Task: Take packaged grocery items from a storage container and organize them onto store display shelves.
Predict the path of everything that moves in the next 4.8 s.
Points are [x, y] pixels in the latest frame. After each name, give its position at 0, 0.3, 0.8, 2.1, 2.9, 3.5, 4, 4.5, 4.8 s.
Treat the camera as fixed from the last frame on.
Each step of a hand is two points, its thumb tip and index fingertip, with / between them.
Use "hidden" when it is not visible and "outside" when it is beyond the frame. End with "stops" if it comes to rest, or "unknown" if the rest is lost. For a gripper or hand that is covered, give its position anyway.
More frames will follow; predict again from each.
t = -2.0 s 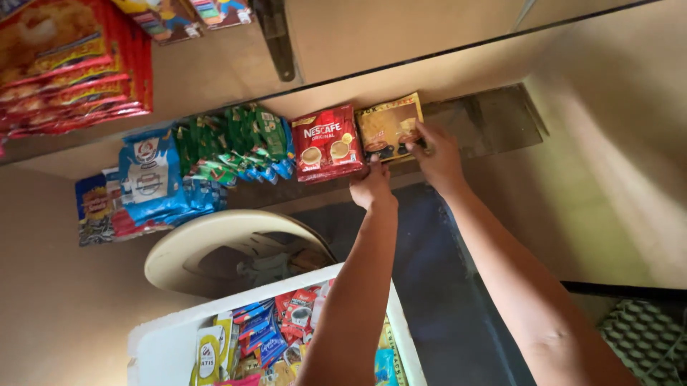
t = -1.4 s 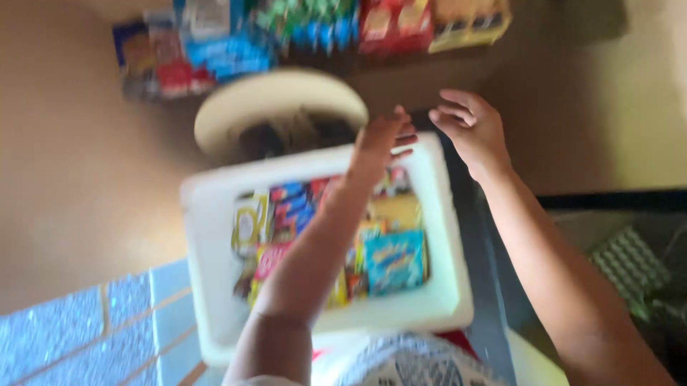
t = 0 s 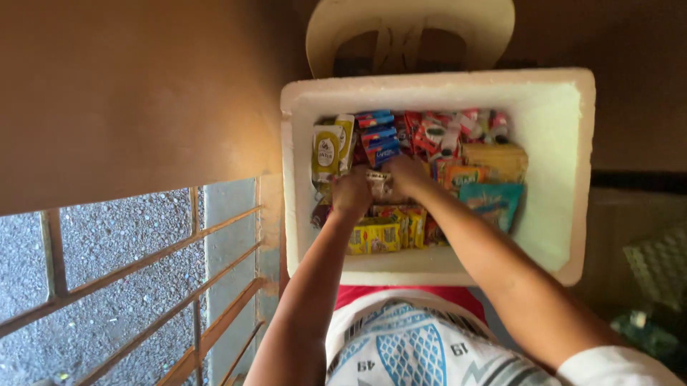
gold coffee twin-pack sachet strip: [379, 184] [386, 167] [405, 190] [464, 198] [533, 216] [499, 223] [487, 223] [483, 217] [494, 213]
gold coffee twin-pack sachet strip: hidden hidden hidden hidden [429, 182] [423, 197] stops
left hand: [368, 186]/[361, 176] [383, 182]/[359, 136] [412, 196]/[420, 167] [452, 209]/[457, 183] [428, 190]/[410, 150] [448, 201]/[474, 187] [479, 235]/[490, 213] [487, 224]/[494, 202] [485, 217]/[492, 191]
right hand: [389, 189]/[386, 176] [399, 178]/[401, 169] [458, 171]/[476, 142] [541, 209]/[528, 173] [533, 207]/[544, 199] [558, 227]/[547, 194] [530, 211]/[534, 203] [522, 249]/[524, 205] [532, 248]/[553, 207]

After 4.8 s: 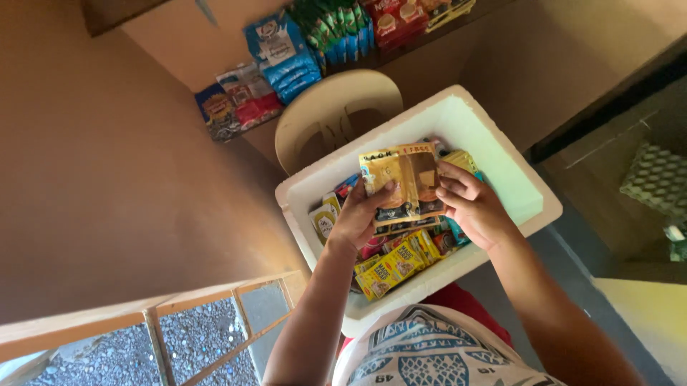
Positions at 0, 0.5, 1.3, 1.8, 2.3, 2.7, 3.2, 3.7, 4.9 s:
gold coffee twin-pack sachet strip: [401, 183] [411, 142] [437, 20] outside outside outside outside outside hidden
gold coffee twin-pack sachet strip: [408, 225] [408, 225] [408, 225] [408, 225] [408, 225] [408, 225] hidden hidden [399, 212]
left hand: [391, 185]/[390, 170] [394, 174]/[382, 147] [426, 113]/[388, 95] [415, 94]/[407, 85] [430, 32]/[410, 17] [419, 24]/[411, 9] [433, 25]/[415, 12] [421, 31]/[414, 12] [366, 187]/[354, 176]
right hand: [440, 192]/[438, 163] [451, 160]/[445, 136] [443, 99]/[432, 92] [468, 63]/[462, 63] outside outside outside [452, 9]/outside [401, 186]/[400, 174]

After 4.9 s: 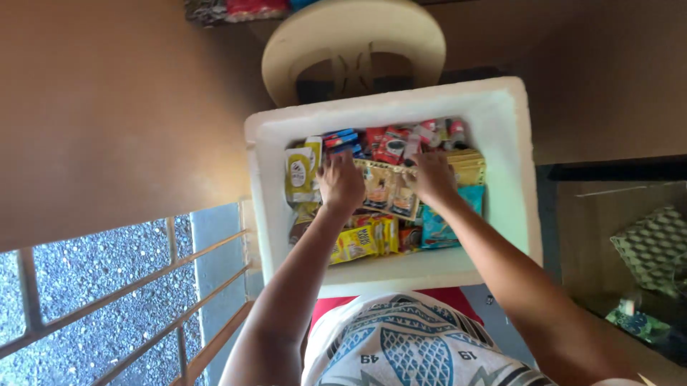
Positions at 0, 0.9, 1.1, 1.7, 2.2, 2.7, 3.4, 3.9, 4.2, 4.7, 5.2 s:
gold coffee twin-pack sachet strip: [386, 190] [389, 180] [388, 183] [387, 187] [361, 160] [369, 157] [367, 173] [384, 174] [381, 171] [398, 158] [516, 76]
left hand: [361, 167]/[354, 149] [359, 179]/[363, 167] [369, 180]/[375, 164] [363, 186]/[373, 174] [370, 170]/[361, 155] [340, 144]/[375, 150] [364, 170]/[373, 157] [370, 155]/[385, 158] [385, 164]/[384, 153] [393, 144]/[397, 132] [488, 91]/[480, 67]
right hand: [401, 178]/[405, 163] [397, 175]/[404, 161] [382, 176]/[386, 163] [397, 169]/[393, 159] [344, 215]/[351, 174] [353, 190]/[361, 175] [402, 178]/[395, 159] [388, 182]/[404, 158] [394, 179]/[414, 155] [438, 165]/[425, 142] [560, 96]/[559, 81]

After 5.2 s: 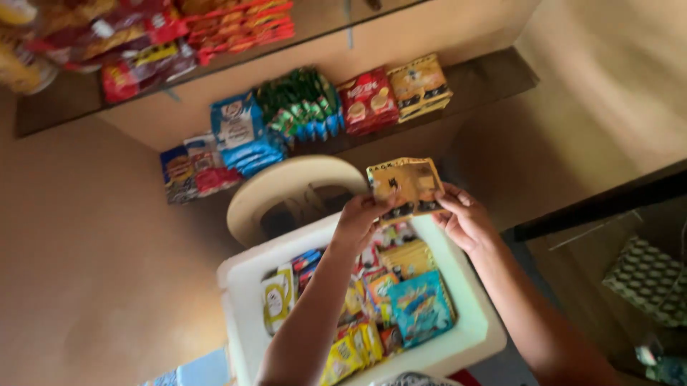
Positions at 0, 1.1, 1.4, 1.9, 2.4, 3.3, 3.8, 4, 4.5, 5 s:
gold coffee twin-pack sachet strip: [406, 190] [413, 72] [409, 75] [420, 66] stops
yellow Magic Sarap sachet strip: [342, 358] [342, 358] [342, 358] [342, 358] [342, 358] [356, 338] [357, 333] [354, 324] [340, 290] [331, 277]
left hand: [391, 205]/[383, 188] [405, 102]/[390, 91] [394, 103]/[390, 101] [408, 118]/[400, 116] [354, 216]/[350, 213] [338, 359]/[335, 324] [339, 359]/[337, 330] [341, 359]/[324, 316] [339, 323]/[336, 301] [325, 312]/[325, 294]
right hand: [442, 195]/[438, 184] [433, 73]/[440, 71] [432, 77]/[438, 77] [440, 97]/[446, 93] [374, 213]/[372, 212] [358, 343]/[356, 321] [363, 348]/[355, 322] [354, 343]/[349, 322] [328, 300]/[325, 279] [317, 291]/[318, 259]

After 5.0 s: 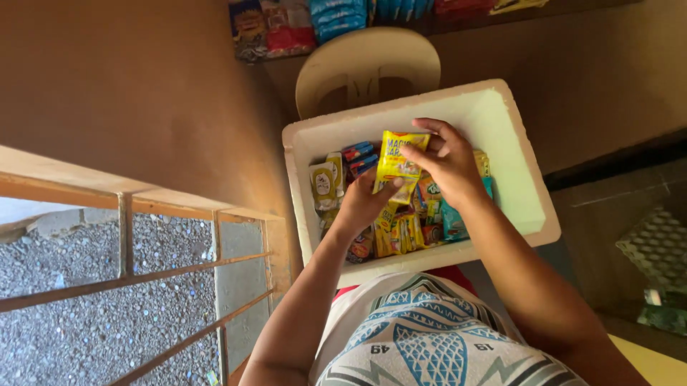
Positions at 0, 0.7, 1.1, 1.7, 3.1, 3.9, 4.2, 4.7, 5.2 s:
yellow Magic Sarap sachet strip: [400, 165] [414, 153] [436, 137] outside outside hidden hidden hidden hidden
yellow Magic Sarap sachet strip: [384, 219] [384, 219] [384, 219] [384, 219] [384, 219] [384, 219] [384, 219] [395, 192] [405, 181]
left hand: [401, 183]/[400, 170] [412, 148]/[407, 139] [437, 127]/[419, 113] outside outside [488, 50]/[484, 44] [408, 161]/[403, 167] [384, 197]/[375, 176] [403, 183]/[395, 162]
right hand: [405, 154]/[411, 127] [419, 149]/[420, 138] [451, 125]/[456, 114] outside outside [494, 52]/[486, 52] [413, 165]/[408, 166] [397, 199]/[399, 188] [408, 173]/[405, 169]

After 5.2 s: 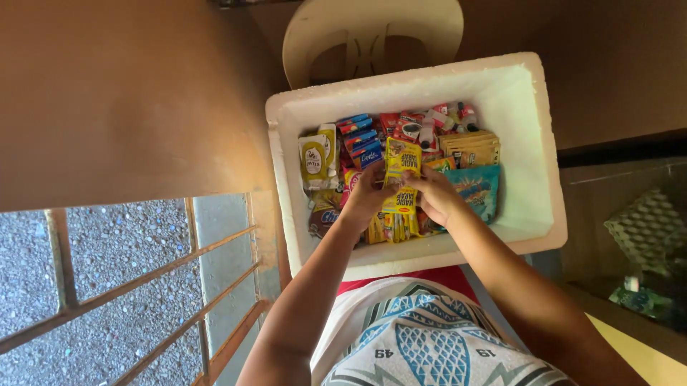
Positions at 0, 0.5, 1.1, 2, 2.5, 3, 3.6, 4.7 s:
yellow Magic Sarap sachet strip: [401, 176] [397, 167] [432, 159] [483, 137] outside outside outside outside
left hand: [399, 186]/[391, 160] [395, 155]/[377, 147] [427, 184]/[426, 151] [472, 138]/[466, 117] outside outside outside outside
right hand: [406, 175]/[402, 167] [405, 167]/[400, 156] [479, 136]/[514, 96] [502, 121]/[491, 116] outside outside outside outside

